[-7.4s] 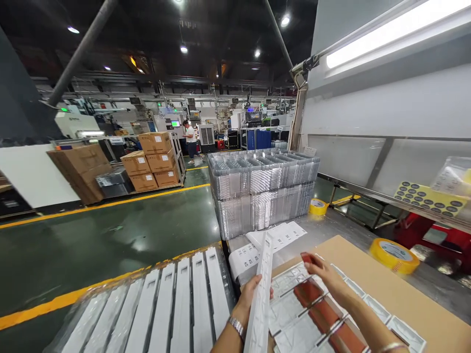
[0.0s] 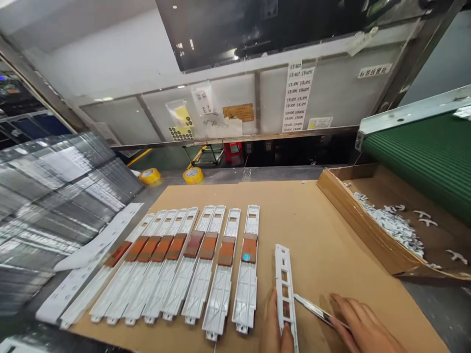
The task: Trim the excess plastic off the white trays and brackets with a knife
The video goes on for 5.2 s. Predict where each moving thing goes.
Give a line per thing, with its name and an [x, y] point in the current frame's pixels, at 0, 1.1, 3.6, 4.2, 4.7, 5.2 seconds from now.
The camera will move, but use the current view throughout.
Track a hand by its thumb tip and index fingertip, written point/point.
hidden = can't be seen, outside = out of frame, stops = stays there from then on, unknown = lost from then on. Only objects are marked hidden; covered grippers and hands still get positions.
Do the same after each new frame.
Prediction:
trimming knife: [318, 312] [307, 280] [308, 261] [307, 282] stops
small white slotted bracket: [286, 296] [291, 290] stops
left hand: [284, 321]/[275, 290] [310, 327]/[296, 288] [294, 319]/[300, 299] stops
right hand: [332, 320]/[328, 303] [313, 290]/[310, 282] [309, 257]/[312, 259] [314, 288]/[311, 285] [311, 283]/[309, 282] [317, 290]/[310, 284]

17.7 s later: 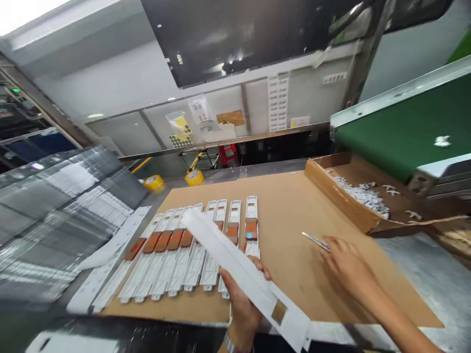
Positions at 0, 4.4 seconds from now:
trimming knife: [318, 242] [314, 294]
long white plastic tray: [247, 277] [237, 272]
left hand: [225, 267]/[247, 245] [230, 260]/[232, 262]
right hand: [323, 250]/[319, 240] [320, 315]/[314, 286]

